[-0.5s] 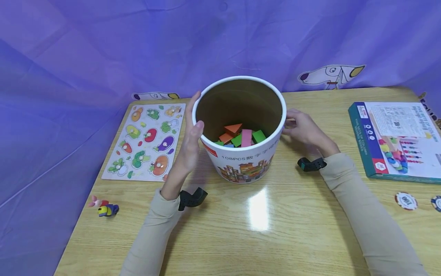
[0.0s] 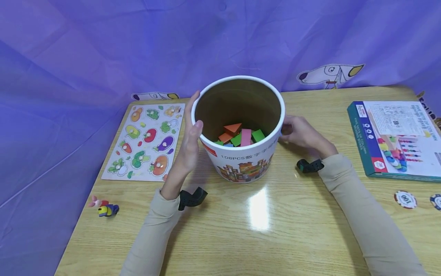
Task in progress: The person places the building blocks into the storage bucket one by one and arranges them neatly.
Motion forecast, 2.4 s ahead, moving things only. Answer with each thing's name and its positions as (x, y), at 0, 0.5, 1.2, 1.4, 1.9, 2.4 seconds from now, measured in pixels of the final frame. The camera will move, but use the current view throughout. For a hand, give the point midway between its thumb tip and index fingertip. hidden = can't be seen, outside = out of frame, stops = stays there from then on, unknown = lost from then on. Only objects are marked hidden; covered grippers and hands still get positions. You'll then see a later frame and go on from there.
blue wooden block: hidden (291, 122) (259, 89) (251, 90) (248, 141) (248, 141)
right hand: (273, 133) (287, 122) (259, 91) (250, 94) (252, 94) (264, 95)

